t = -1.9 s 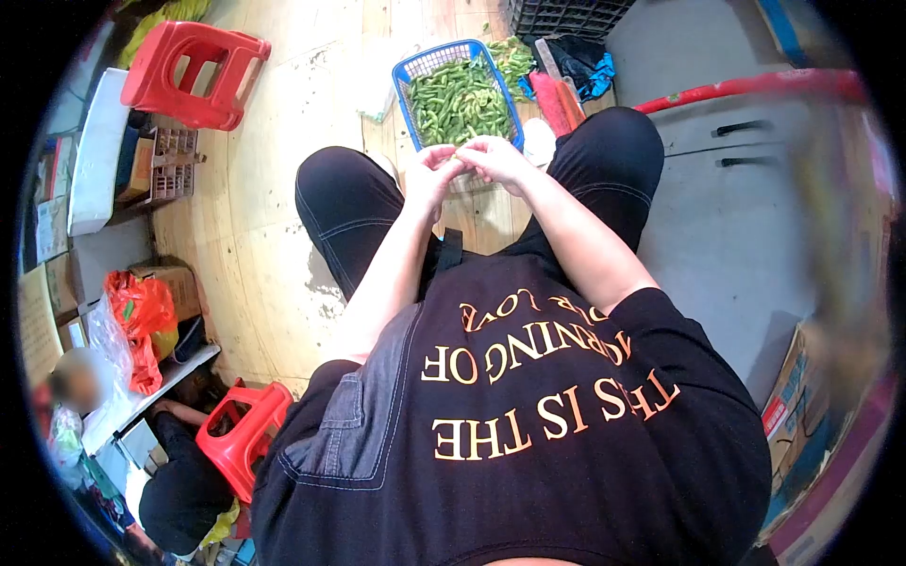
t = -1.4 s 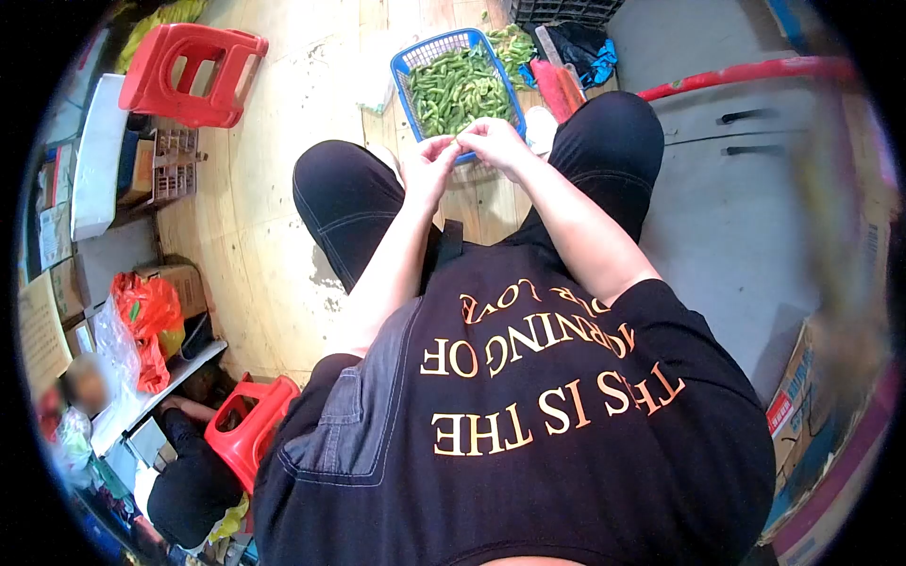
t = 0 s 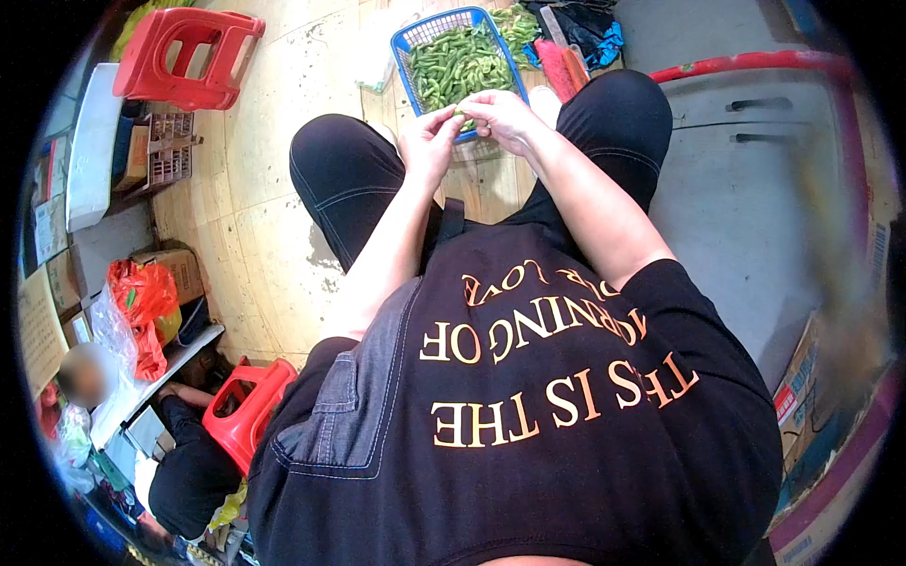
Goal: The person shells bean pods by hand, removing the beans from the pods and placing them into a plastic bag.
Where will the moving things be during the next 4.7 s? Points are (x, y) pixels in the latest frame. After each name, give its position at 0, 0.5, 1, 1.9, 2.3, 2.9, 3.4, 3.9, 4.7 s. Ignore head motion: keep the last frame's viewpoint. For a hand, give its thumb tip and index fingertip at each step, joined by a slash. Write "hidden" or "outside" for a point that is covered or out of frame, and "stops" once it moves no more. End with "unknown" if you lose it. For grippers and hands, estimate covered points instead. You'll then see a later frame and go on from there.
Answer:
green bean pod: (460, 113) (461, 113) (460, 115) hidden hidden (496, 93) hidden hidden outside
left hand: (459, 118)/(456, 108) (451, 112)/(454, 103) (449, 114)/(455, 108) (463, 135)/(459, 128) (459, 144)/(455, 137) (488, 85)/(487, 81) (488, 73)/(524, 86) (436, 71)/(463, 67) unknown
right hand: (462, 105)/(458, 109) (462, 100)/(458, 105) (464, 111)/(457, 102) (468, 141)/(468, 136) (473, 108)/(466, 107) (511, 74)/(500, 71) (505, 61)/(491, 65) (438, 62)/(450, 68) outside

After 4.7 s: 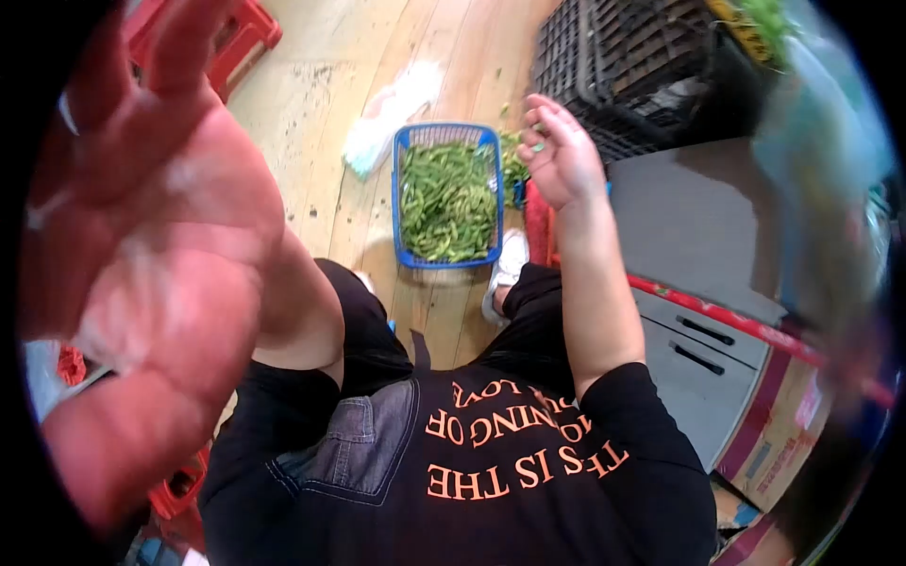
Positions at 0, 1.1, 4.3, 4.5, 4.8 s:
green bean pod: (538, 144) (519, 103) hidden hidden hidden
right hand: (549, 109)/(537, 98) (529, 85)/(516, 77) unknown

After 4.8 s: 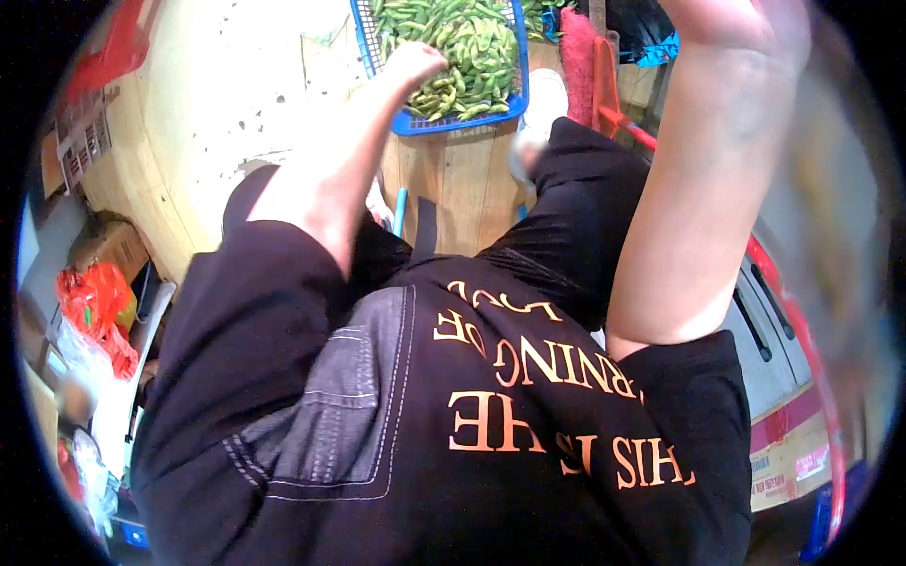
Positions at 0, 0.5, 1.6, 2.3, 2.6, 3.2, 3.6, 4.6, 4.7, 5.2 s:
green bean pod: hidden (453, 82) outside outside outside outside outside outside (376, 7) outside
left hand: (449, 62)/(443, 65) (466, 85)/(451, 86) outside (397, 9)/outside outside/(397, 9) outside outside outside outside outside

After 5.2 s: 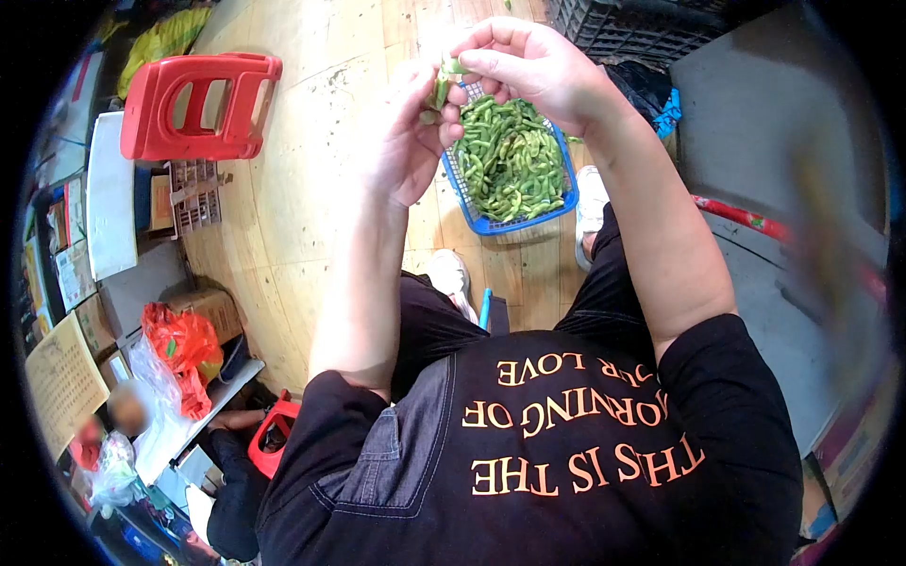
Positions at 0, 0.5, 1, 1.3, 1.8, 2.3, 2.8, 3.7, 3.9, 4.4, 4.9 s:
green bean pod: (442, 88) (444, 74) (436, 72) (430, 69) (420, 122) (420, 303) (356, 327) (254, 323) (276, 310) (461, 216) (471, 245)
left hand: (426, 75)/(445, 66) (427, 75)/(436, 70) (421, 76)/(430, 68) (414, 76)/(423, 72) (401, 145)/(413, 127) (398, 308)/(417, 295) (343, 313)/(354, 298) (248, 316)/(258, 308) (250, 295)/(257, 276) (317, 247)/(339, 230) (454, 230)/(485, 214)
right hand: (465, 59)/(453, 58) (454, 79)/(448, 72) (442, 73)/(438, 72) (438, 60)/(434, 68) (429, 115)/(426, 108) (427, 307)/(418, 285) (357, 350)/(351, 334) (258, 337)/(247, 325) (287, 324)/(276, 314) (467, 217)/(465, 201) (519, 216)/(508, 199)

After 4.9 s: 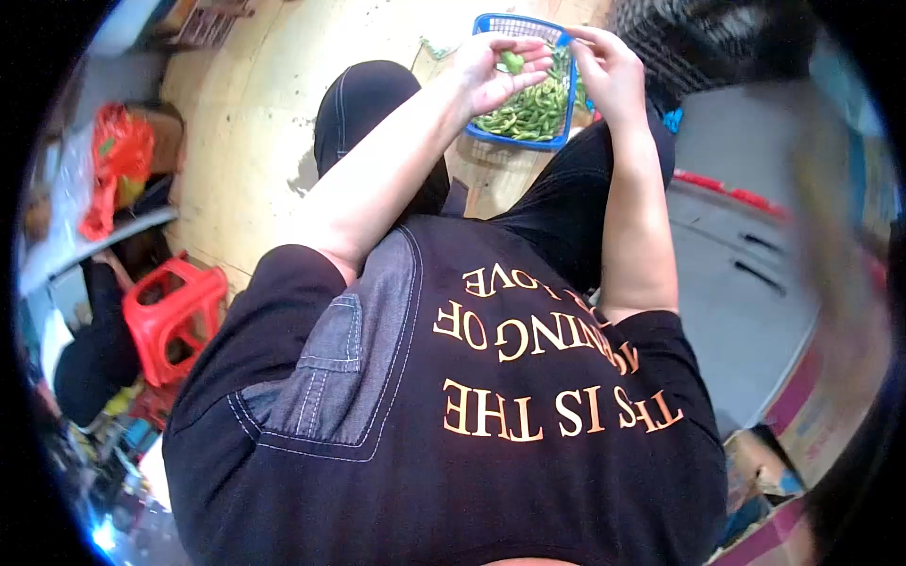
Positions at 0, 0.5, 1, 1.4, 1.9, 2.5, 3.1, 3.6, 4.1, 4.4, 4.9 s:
green bean pod: (512, 62) (523, 81) (527, 71) (510, 93) (493, 118) (477, 142) stops
left hand: (509, 41)/(539, 44) (513, 55)/(530, 54) (526, 80)/(528, 66) (504, 85)/(508, 71) (474, 117)/(482, 120) (471, 137)/(474, 135) (470, 143)/(470, 140) (472, 140)/(473, 137) (470, 142)/(468, 139) stops
right hand: (576, 42)/(573, 30) (534, 78)/(531, 64) (537, 77)/(534, 65) (517, 77)/(512, 68) (490, 136)/(495, 130) (480, 138)/(476, 139) (475, 137)/(470, 139) (477, 135)/(474, 138) (477, 137)/(474, 140) (478, 137)/(474, 139) (488, 133)/(483, 134)

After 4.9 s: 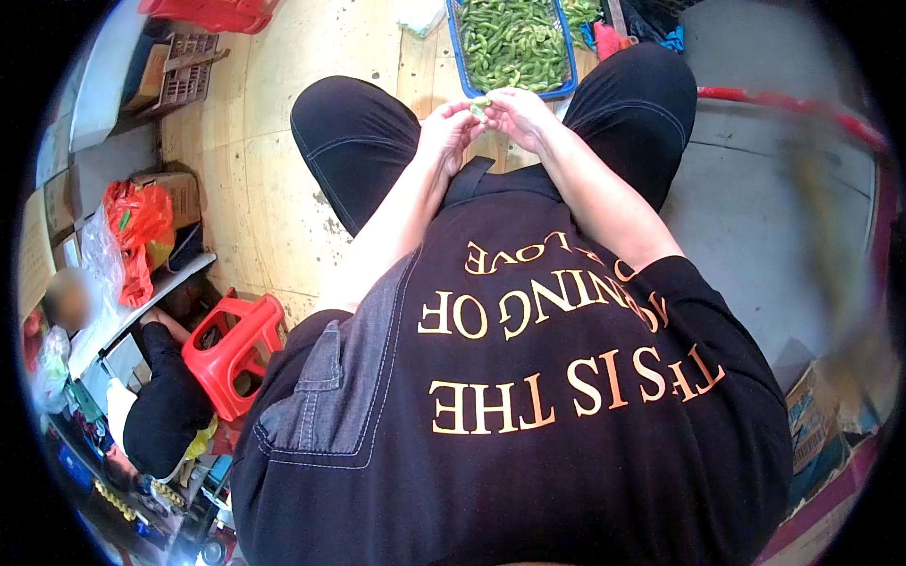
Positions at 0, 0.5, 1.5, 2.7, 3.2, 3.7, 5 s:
green bean pod: (478, 109) (489, 112) (488, 117) (515, 102) hidden hidden hidden
handful of shelled beans: hidden hidden hidden (482, 133) (485, 129) (463, 20) outside
left hand: (475, 112)/(473, 104) (480, 111)/(479, 110) (481, 113)/(481, 118) (489, 106)/(495, 107) (482, 95)/(496, 106) outside/(469, 0) outside
right hand: (490, 93)/(486, 96) (488, 95)/(486, 97) (493, 108)/(488, 101) (522, 87)/(519, 87) (526, 43)/(520, 35) (500, 33)/(499, 20) outside

